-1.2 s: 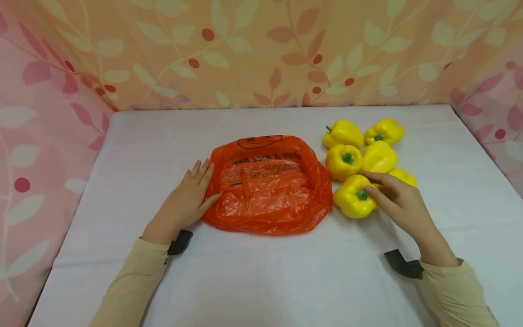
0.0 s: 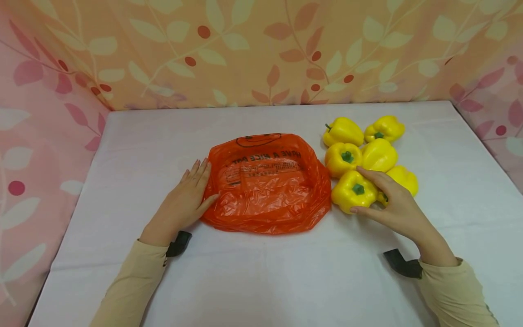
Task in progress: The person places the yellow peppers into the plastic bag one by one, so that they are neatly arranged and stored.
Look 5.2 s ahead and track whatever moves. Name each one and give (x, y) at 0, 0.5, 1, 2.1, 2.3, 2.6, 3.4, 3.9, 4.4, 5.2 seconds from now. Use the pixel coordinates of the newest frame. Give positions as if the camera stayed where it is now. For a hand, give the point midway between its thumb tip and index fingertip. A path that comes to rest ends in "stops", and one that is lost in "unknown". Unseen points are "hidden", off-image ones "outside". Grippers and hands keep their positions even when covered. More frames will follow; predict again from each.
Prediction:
yellow bell pepper: (354, 192) (357, 189) (348, 178) (286, 167) (276, 165) (258, 165) (232, 165) (226, 164) stops
right hand: (354, 191) (358, 187) (351, 180) (286, 167) (273, 166) (254, 165) (226, 163) (222, 161) (225, 161) (228, 159)

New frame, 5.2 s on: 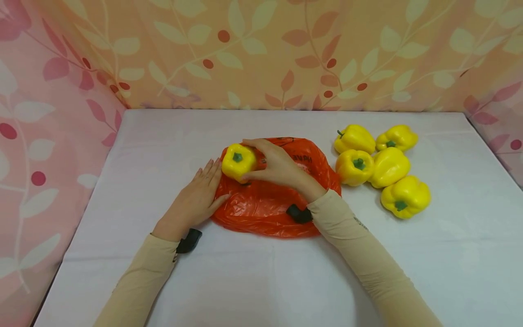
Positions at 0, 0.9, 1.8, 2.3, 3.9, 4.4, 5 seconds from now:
right hand: (241, 159) (281, 147) (350, 151) (361, 153) (353, 161) (354, 167) (356, 165)

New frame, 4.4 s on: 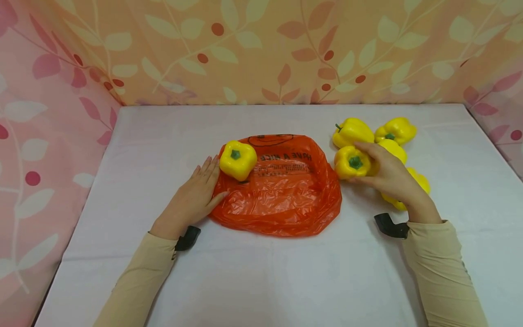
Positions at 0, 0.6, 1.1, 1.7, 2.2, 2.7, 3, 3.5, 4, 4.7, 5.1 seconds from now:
yellow bell pepper: (353, 163) (354, 161) (358, 159) (359, 155) (345, 150) (325, 148) (309, 149) (290, 153) (276, 160) stops
right hand: (352, 163) (354, 161) (358, 157) (360, 153) (347, 149) (325, 146) (309, 148) (288, 152) (274, 159) (277, 157) (281, 156)

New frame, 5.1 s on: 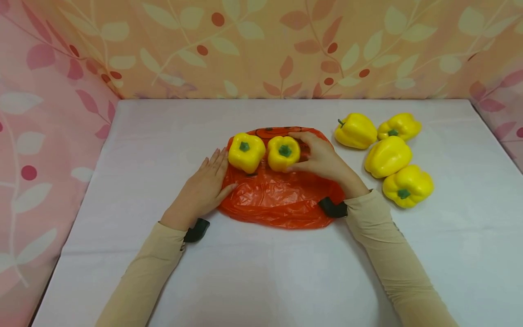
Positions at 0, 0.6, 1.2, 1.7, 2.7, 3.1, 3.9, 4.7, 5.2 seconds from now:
right hand: (287, 151) (284, 149) (285, 148) (286, 147) (321, 149) (347, 155) (400, 175) (425, 182) (422, 183)

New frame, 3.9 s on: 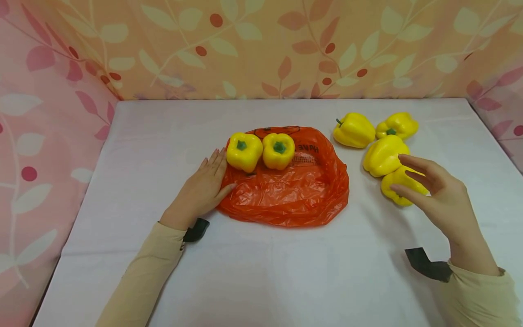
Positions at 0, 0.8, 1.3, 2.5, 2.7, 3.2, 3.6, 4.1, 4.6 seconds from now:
yellow bell pepper: (404, 185) (404, 185) (406, 185) (395, 192) (391, 193) (395, 190) (396, 187) (398, 187) (392, 187)
right hand: (398, 173) (423, 181) (420, 182) (412, 186) (410, 185) (416, 181) (404, 185) (404, 184) (400, 184)

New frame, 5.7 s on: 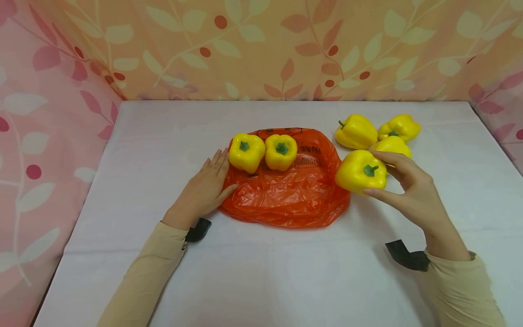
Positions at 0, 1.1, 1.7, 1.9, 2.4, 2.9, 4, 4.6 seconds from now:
yellow bell pepper: (361, 173) (310, 175) (286, 182) (276, 185) (252, 188) (247, 189) (244, 186) (249, 186)
right hand: (369, 174) (314, 176) (289, 184) (278, 185) (252, 188) (247, 188) (248, 185) (251, 185)

